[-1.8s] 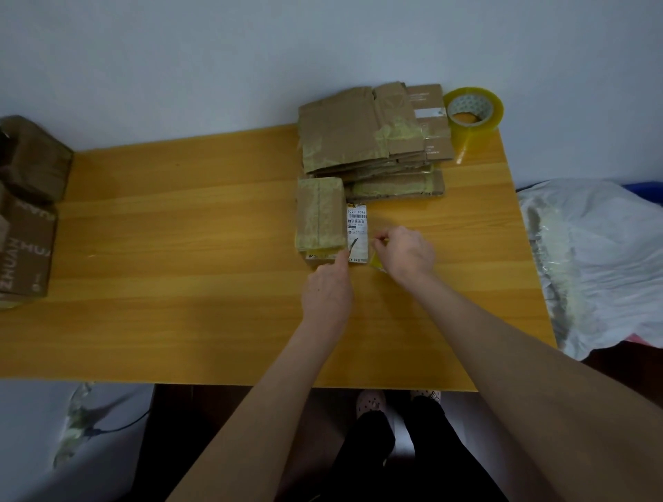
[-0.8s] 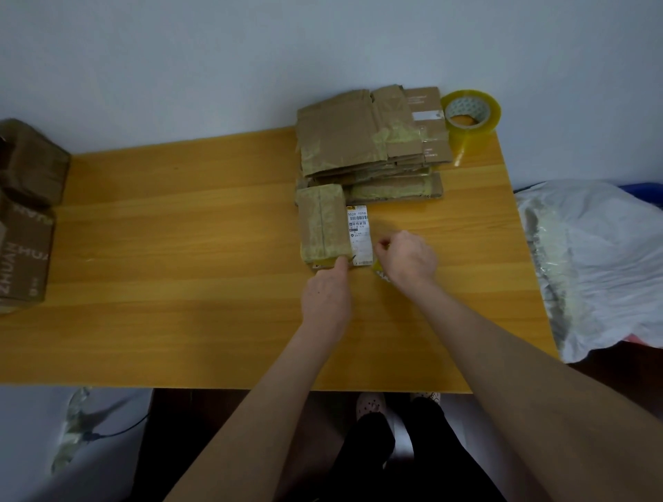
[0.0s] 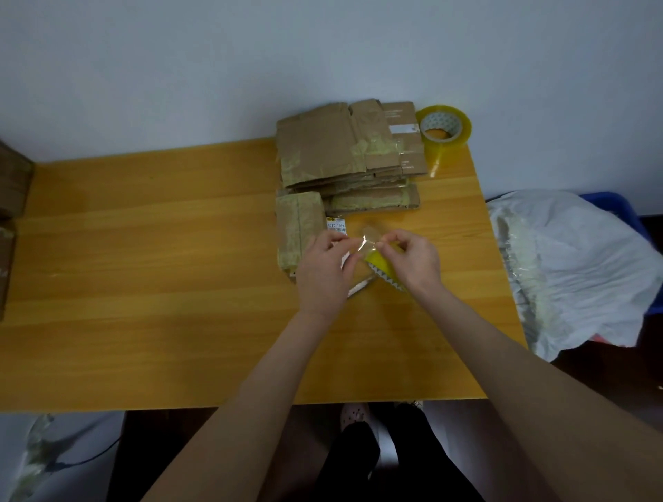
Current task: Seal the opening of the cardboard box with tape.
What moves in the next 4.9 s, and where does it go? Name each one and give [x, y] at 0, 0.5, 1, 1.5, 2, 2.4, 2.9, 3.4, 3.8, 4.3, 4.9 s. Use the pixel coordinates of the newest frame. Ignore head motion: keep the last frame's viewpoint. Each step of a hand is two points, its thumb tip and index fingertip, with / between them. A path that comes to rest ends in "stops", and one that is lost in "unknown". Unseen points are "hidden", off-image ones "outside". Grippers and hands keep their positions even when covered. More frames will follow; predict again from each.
small cardboard box with white label: [302, 233] [302, 233] [302, 233] [302, 234] [305, 232] [307, 232] [304, 229] [302, 229] [296, 230] [297, 249] [329, 243]
roll of yellowish clear tape: [385, 268] [395, 271] [416, 275] [407, 279] stops
left hand: [358, 250]/[357, 239] [378, 236]/[376, 239] [277, 265]/[279, 249] [293, 268]/[275, 243] [298, 265]/[280, 234] [302, 264]/[283, 239] [284, 255]/[299, 268] [287, 247]/[274, 227] [317, 251]/[265, 230] [271, 258]/[293, 208] [310, 253]/[306, 233]
right hand: [378, 240]/[379, 242] [381, 255]/[386, 236] [396, 275]/[394, 260] [312, 264]/[332, 238] [326, 265]/[332, 241] [321, 264]/[334, 222] [312, 254]/[324, 263] [311, 257]/[324, 248] [325, 273]/[313, 264] [301, 253]/[312, 218] [331, 247]/[348, 261]

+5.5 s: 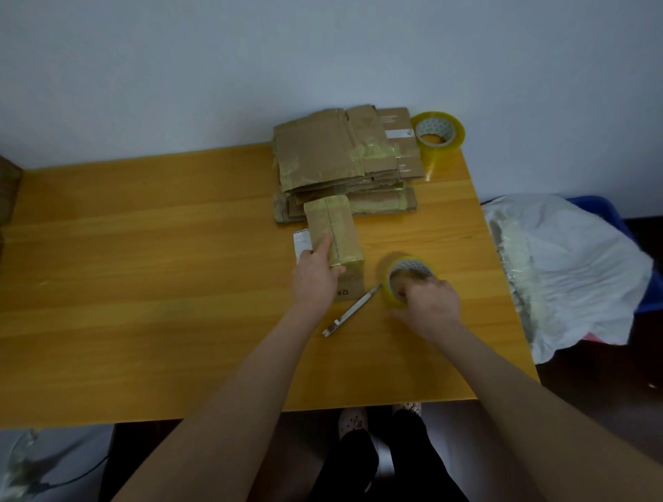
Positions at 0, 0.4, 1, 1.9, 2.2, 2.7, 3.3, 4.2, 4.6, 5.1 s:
small cardboard box with white label: [336, 240] [364, 239] [367, 236] [367, 236] [381, 240] stops
roll of yellowish clear tape: [410, 282] [429, 258] [437, 218] [412, 228] [423, 239] [448, 237] [474, 262] [437, 267] [442, 286] [448, 284]
slim metal utility knife: [351, 311] [371, 317] [366, 323] [316, 308] [299, 303] stops
left hand: [341, 263]/[327, 228] [360, 262]/[358, 227] [345, 269]/[331, 245] [312, 256]/[303, 247] [384, 250]/[373, 221] [428, 216]/[425, 208] [400, 229]/[405, 236] [378, 252]/[388, 259] [383, 253]/[383, 257] [400, 266]/[400, 259]
right hand: [391, 305]/[406, 298] [428, 266]/[430, 255] [436, 227]/[433, 223] [415, 236]/[421, 224] [425, 246]/[427, 235] [456, 249]/[441, 236] [454, 242]/[473, 259] [410, 241]/[428, 247] [429, 274]/[434, 288] [442, 285]/[430, 276]

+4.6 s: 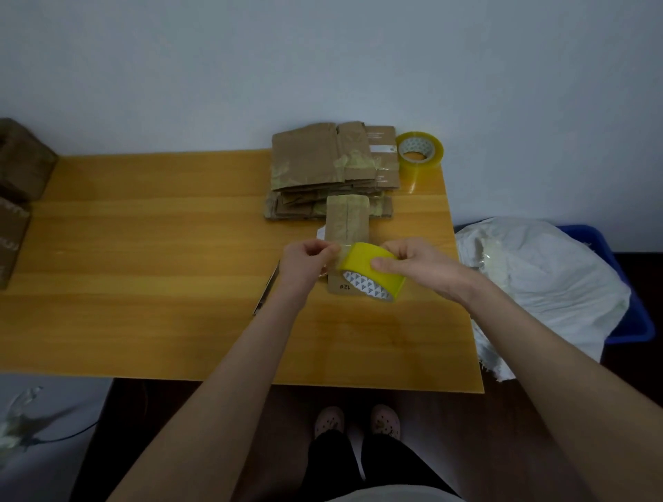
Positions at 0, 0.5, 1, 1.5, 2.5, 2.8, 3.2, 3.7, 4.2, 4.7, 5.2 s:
small cardboard box with white label: [347, 236] [347, 236] [347, 236] [347, 236] [347, 236] [347, 236] [347, 236] [342, 235] [338, 237] [323, 240] [324, 241]
roll of yellowish clear tape: [373, 271] [381, 271] [395, 277] [387, 280] [402, 265] [395, 261] [382, 260] [380, 261] [378, 264] [382, 267] [383, 266]
left hand: [338, 245]/[337, 248] [352, 257]/[354, 252] [336, 250]/[336, 255] [315, 250]/[316, 257] [297, 250]/[299, 253] [301, 249]/[303, 250] [317, 247]/[312, 244] [336, 278]/[346, 249] [343, 273]/[350, 244] [331, 271]/[337, 238] [323, 269]/[334, 238]
right hand: [367, 262]/[371, 275] [379, 273]/[373, 266] [380, 266]/[393, 279] [376, 277]/[384, 280] [388, 252]/[386, 240] [382, 249]/[385, 240] [368, 251]/[372, 244] [368, 256]/[372, 245] [372, 264]/[375, 251] [366, 257]/[371, 249] [368, 260]/[375, 247]

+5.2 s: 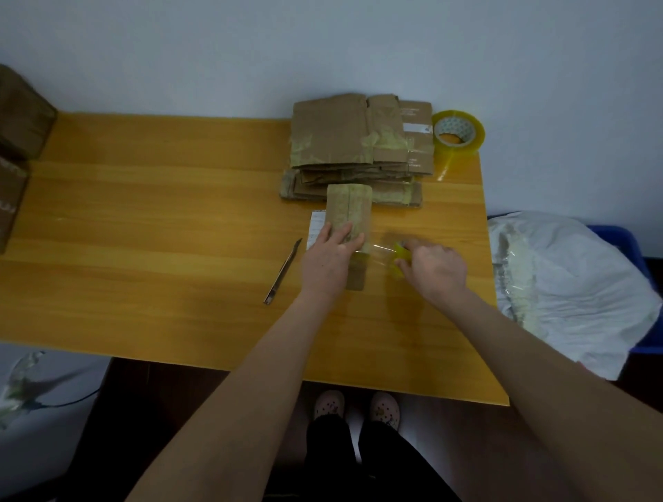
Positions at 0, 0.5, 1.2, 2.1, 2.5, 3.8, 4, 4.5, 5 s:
small cardboard box with white label: [347, 228] [360, 221] stops
roll of yellowish clear tape: [412, 262] [401, 263] [399, 259] [418, 260] [416, 265] [412, 269] [407, 263] stops
slim metal utility knife: [283, 271] [283, 271] [329, 235] [364, 234] [385, 250] [385, 259] stops
left hand: [345, 260]/[360, 227] [325, 264]/[334, 223] [316, 259]/[314, 247] [343, 247]/[345, 229] [366, 268]/[362, 243] [366, 282]/[376, 244] [361, 280]/[371, 242] [366, 274]/[376, 243] [361, 277]/[373, 257]
right hand: [397, 253]/[404, 240] [387, 253]/[386, 242] [383, 247]/[395, 228] [399, 248]/[402, 239] [403, 240]/[403, 243] [401, 240]/[403, 248] [396, 236]/[395, 244] [405, 238]/[404, 245] [399, 237]/[399, 245]

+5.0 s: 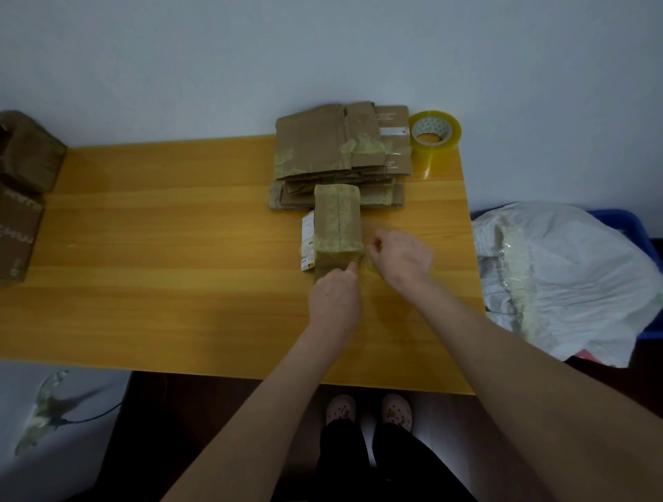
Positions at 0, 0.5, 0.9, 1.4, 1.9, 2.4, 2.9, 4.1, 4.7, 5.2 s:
roll of yellowish clear tape: [384, 263] [393, 263] [388, 255] [392, 257] [391, 252] [403, 256] [401, 261] [399, 271] stops
slim metal utility knife: [357, 262] [360, 265] [336, 289] [268, 277] [275, 290] stops
left hand: [340, 278]/[352, 258] [343, 276]/[348, 264] [311, 297]/[320, 282] [266, 292]/[263, 294] [334, 257]/[345, 230] [364, 228]/[362, 212] [375, 235]/[383, 228] [317, 247]/[315, 228] [322, 251]/[317, 236] [309, 255]/[314, 255]
right hand: [376, 238]/[377, 246] [381, 231]/[385, 239] [374, 233]/[380, 234] [389, 226]/[388, 231] [385, 229]/[386, 230] [395, 236]/[395, 235] [386, 255]/[403, 221] [370, 238]/[377, 218] [345, 250]/[362, 226] [360, 254]/[364, 243]

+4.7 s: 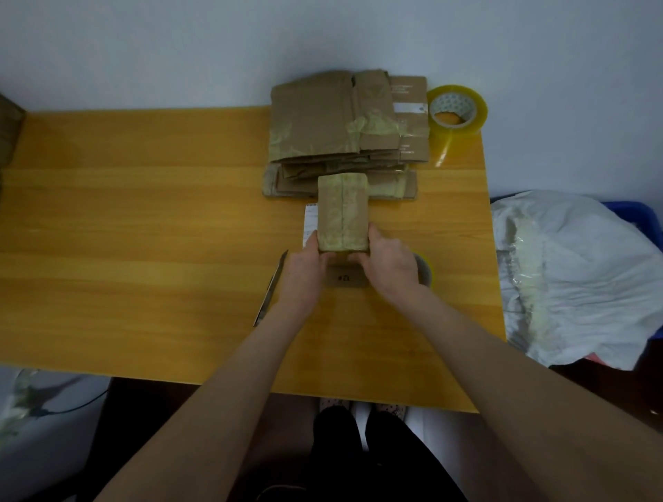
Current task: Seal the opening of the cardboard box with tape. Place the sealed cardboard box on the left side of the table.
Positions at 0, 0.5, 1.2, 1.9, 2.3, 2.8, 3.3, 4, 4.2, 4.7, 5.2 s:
small cardboard box with white label: [343, 221] [342, 222] [331, 220] [331, 219] [351, 222] [317, 153] [86, 135] outside outside outside outside
left hand: [325, 250]/[319, 232] [310, 254]/[315, 254] [332, 250]/[296, 215] [310, 226]/[314, 226] [323, 227]/[325, 222] [295, 183]/[291, 150] [78, 139]/[60, 109] outside outside outside [40, 136]/[24, 104]
right hand: [351, 250]/[370, 222] [368, 256]/[373, 242] [343, 247]/[351, 210] [336, 234]/[353, 204] [341, 231]/[364, 221] [379, 95]/[355, 144] [102, 163]/[139, 135] outside outside outside [63, 129]/[77, 102]

